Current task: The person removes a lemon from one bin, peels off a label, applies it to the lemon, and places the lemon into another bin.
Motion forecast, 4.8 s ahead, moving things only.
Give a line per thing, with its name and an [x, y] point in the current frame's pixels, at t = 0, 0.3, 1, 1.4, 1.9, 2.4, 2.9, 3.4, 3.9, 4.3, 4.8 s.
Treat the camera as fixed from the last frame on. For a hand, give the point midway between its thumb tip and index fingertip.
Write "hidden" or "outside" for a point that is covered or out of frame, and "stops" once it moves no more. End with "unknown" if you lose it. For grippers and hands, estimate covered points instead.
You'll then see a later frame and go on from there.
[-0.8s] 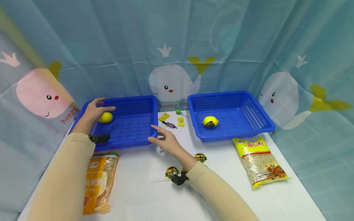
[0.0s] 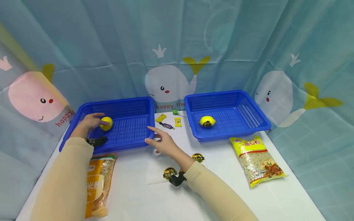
yellow lemon: [106, 123] [106, 124] [106, 110] [110, 114] [130, 128] [150, 141] [163, 142] [173, 147] [173, 144] stops
left hand: [100, 119] [102, 122] [100, 106] [103, 110] [125, 124] [146, 137] [160, 141] [167, 146] stops
right hand: [142, 133] [142, 134] [142, 133] [145, 131] [151, 126] [153, 133] [163, 138] [171, 144] [172, 143] stops

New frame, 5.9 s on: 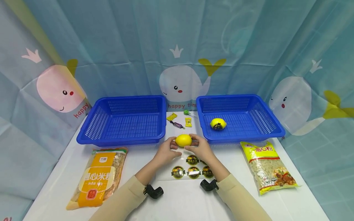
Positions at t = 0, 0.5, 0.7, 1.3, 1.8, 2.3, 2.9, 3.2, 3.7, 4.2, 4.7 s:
round black and gold label: [178, 173] [178, 173] [178, 173] [178, 173] [180, 172] [181, 167] [174, 162] [172, 165] [171, 163] [169, 160] [168, 156]
glossy white sheet of labels: [188, 167] [188, 167] [188, 167] [188, 167] [190, 169] [190, 160] [190, 164] [188, 165] stops
left hand: [175, 146] [174, 146] [174, 146] [169, 153] [173, 164] [175, 169] [171, 159] [169, 162] [168, 160] stops
right hand: [183, 141] [183, 140] [183, 140] [189, 156] [191, 163] [192, 161] [191, 161] [189, 159] [190, 150] [183, 141] [181, 141]

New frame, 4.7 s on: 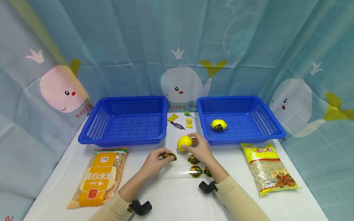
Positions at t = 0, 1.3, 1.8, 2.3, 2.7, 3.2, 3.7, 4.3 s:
yellow lemon: [185, 144] [185, 152] stops
round black and gold label: [169, 157] [176, 152] [177, 152] [180, 153] [183, 153] [184, 152] stops
left hand: [170, 159] [176, 153] [178, 153] [176, 156] stops
right hand: [181, 141] [181, 149] stops

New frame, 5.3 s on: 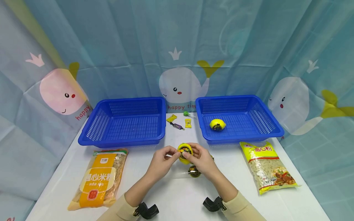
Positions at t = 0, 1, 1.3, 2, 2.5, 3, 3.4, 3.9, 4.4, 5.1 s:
yellow lemon: [185, 153] [186, 151] [187, 152] [186, 153] [188, 150] [183, 151] [182, 150] [185, 151] [194, 144] [207, 131]
round black and gold label: [185, 152] [187, 150] [189, 149] [189, 150] [191, 148] [183, 150] [182, 151] [184, 151] [193, 143] [207, 130]
left hand: [176, 155] [177, 154] [178, 154] [180, 153] [179, 151] [176, 146] [175, 147] [181, 149] [190, 140] [204, 127]
right hand: [180, 150] [181, 148] [182, 148] [180, 149] [181, 146] [183, 144] [184, 144] [187, 143] [233, 126] [272, 126]

